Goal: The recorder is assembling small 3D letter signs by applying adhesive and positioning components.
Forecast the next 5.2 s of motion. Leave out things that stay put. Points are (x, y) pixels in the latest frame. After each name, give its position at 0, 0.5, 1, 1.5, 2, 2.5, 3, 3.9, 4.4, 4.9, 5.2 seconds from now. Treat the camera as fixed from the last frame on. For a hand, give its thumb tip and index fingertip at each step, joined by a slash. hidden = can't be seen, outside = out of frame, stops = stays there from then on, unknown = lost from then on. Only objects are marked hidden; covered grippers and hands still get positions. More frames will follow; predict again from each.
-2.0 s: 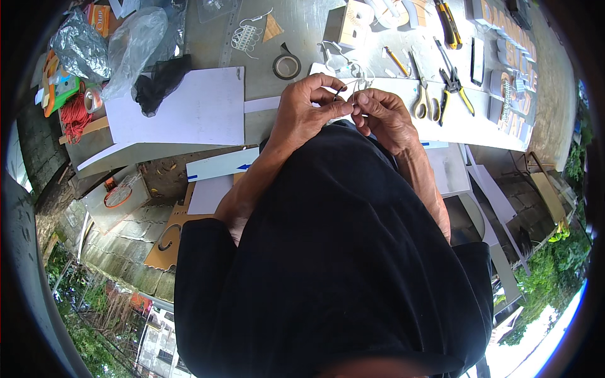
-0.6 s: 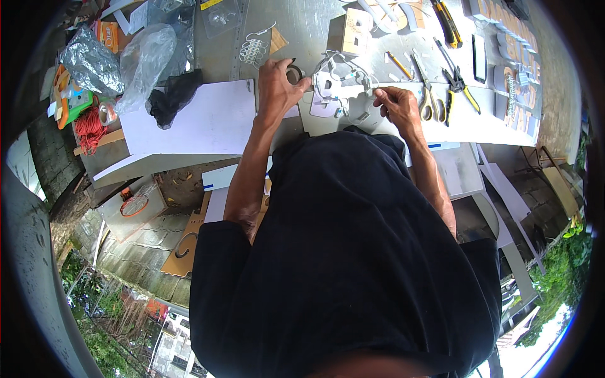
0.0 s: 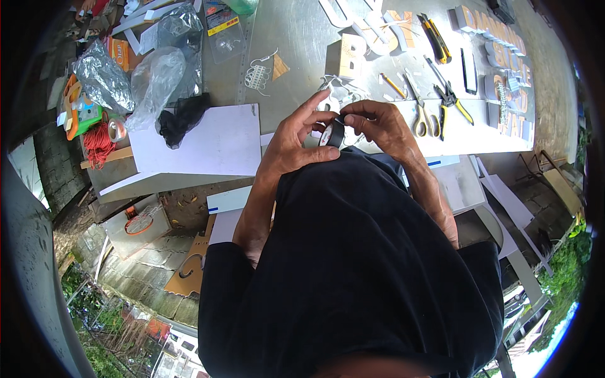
black electrical tape roll: (332, 135) (332, 141) (329, 153) (339, 152) (349, 157) (325, 137) (309, 145) (326, 156) stops
beige-handled scissors: (421, 110) (421, 110) (421, 110) (421, 110) (421, 110) (420, 112) (423, 132) (390, 165) stops
left hand: (338, 155)/(325, 93) (341, 155)/(324, 102) (336, 159)/(328, 152) (343, 160)/(354, 127) (353, 170)/(369, 141) (330, 148)/(343, 103) (321, 163)/(332, 86) (339, 178)/(359, 99) stops
right hand: (345, 119)/(344, 114) (358, 127)/(358, 125) (359, 117)/(358, 119) (358, 107)/(359, 129) (399, 94)/(385, 115) (424, 128)/(430, 118) (422, 152)/(417, 141) (400, 192)/(394, 172) (399, 187)/(392, 171) unknown

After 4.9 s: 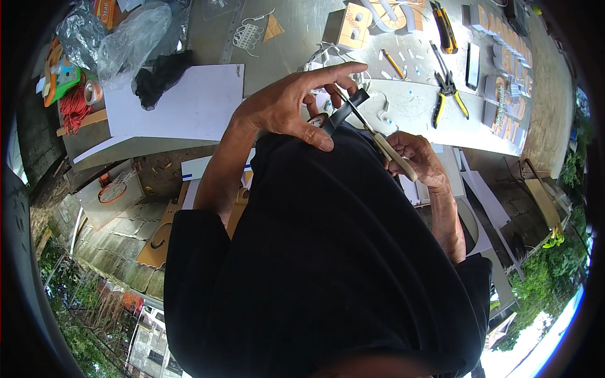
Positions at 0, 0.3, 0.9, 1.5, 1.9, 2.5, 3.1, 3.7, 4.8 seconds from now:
black electrical tape roll: (321, 125) (320, 125) (286, 70) (282, 70) hidden hidden hidden hidden hidden
beige-handled scissors: (380, 141) (379, 140) (414, 93) stops
white wired LED string: (352, 83) (352, 83) (352, 83) (352, 83) (329, 72) (325, 71) (317, 71) stops
short piece of black tape: hidden hidden hidden (327, 68) (350, 79) (337, 70) (324, 61) stops
left hand: (332, 152)/(361, 69) (329, 152)/(359, 68) (300, 64)/(275, 21) (313, 75)/(317, 54) (318, 72)/(312, 60) (318, 64)/(314, 60) (313, 64)/(312, 60) (316, 70)/(317, 67) (320, 67)/(320, 62)

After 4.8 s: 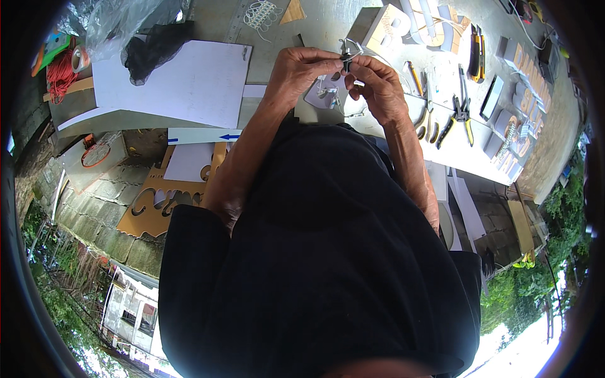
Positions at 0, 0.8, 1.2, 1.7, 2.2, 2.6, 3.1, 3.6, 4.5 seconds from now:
white wired LED string: (336, 76) (349, 73) (353, 80) (355, 83) (348, 89) (344, 92) (344, 94) (348, 99) (349, 103)
short piece of black tape: (346, 62) (341, 71) (344, 77) (343, 81) (342, 80) (345, 85) (348, 86) (350, 89) (347, 95)
left hand: (340, 67)/(341, 60) (332, 68)/(331, 63) (336, 74)/(339, 70) (336, 80)/(340, 76) (332, 80)/(335, 74) (336, 83)/(336, 77) (340, 89)/(341, 79) (338, 85)/(342, 81) (334, 91)/(341, 88)
right hand: (356, 66)/(349, 66) (370, 77)/(363, 61) (350, 79)/(340, 63) (346, 84)/(342, 72) (349, 83)/(344, 75) (356, 86)/(349, 80) (361, 88)/(355, 83) (363, 86)/(355, 85) (355, 95)/(352, 90)

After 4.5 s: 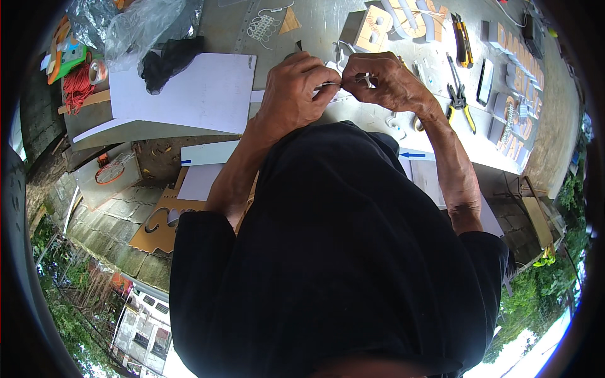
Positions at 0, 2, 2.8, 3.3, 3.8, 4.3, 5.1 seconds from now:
white wired LED string: (340, 83) (336, 96) (343, 88) (348, 87) (349, 86) (347, 80) (350, 85)
short piece of black tape: (341, 85) (343, 97) (352, 99) (352, 102) (355, 94) (351, 91) (350, 98)
left hand: (330, 83)/(335, 78) (335, 95)/(337, 89) (341, 102)/(344, 95) (347, 107)/(347, 101) (350, 107)/(349, 102) (344, 96)/(347, 92) (350, 103)/(347, 94)
right hand: (349, 85)/(346, 82) (349, 101)/(344, 82) (356, 105)/(353, 92) (356, 108)/(358, 102) (359, 107)/(367, 92) (360, 105)/(360, 96) (360, 105)/(357, 97)

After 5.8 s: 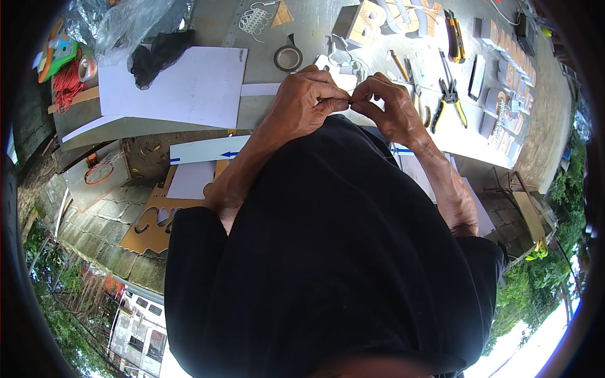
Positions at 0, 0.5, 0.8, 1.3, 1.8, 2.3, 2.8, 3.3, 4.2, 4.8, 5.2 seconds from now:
white wired LED string: (348, 83) (349, 86) (349, 87) (341, 104) (337, 103) (345, 90) (349, 89) (350, 89) (348, 88) (349, 92) (345, 97)
left hand: (345, 106)/(348, 95) (347, 105)/(344, 101) (345, 108)/(344, 105) (335, 99)/(340, 101) (331, 95)/(336, 97) (341, 103)/(342, 102) (350, 109)/(349, 103) (346, 104)/(346, 102) (343, 108)/(342, 100) (346, 110)/(346, 103) (341, 106)/(343, 102)

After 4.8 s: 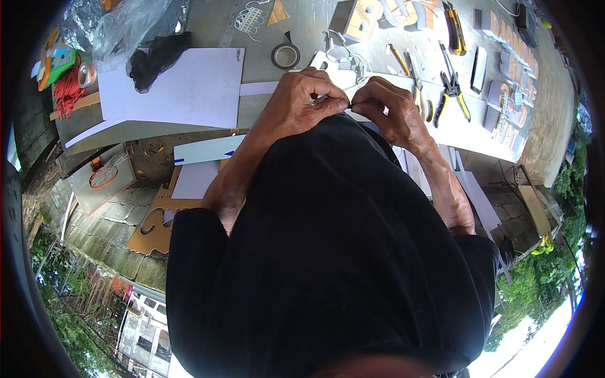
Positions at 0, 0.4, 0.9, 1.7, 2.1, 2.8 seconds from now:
white wired LED string: (348, 88) (343, 93) (339, 99) (348, 91) (348, 90) (338, 66)
short piece of black tape: (350, 106) (346, 103) (344, 101) (352, 104) (346, 105) (350, 61)
left hand: (345, 106)/(345, 100) (340, 102)/(342, 98) (334, 101)/(338, 98) (349, 107)/(351, 102) (338, 104)/(338, 104) (311, 81)/(313, 58)
right hand: (358, 107)/(359, 101) (357, 107)/(356, 97) (353, 108)/(351, 98) (357, 108)/(359, 107) (355, 106)/(353, 105) (353, 68)/(352, 65)

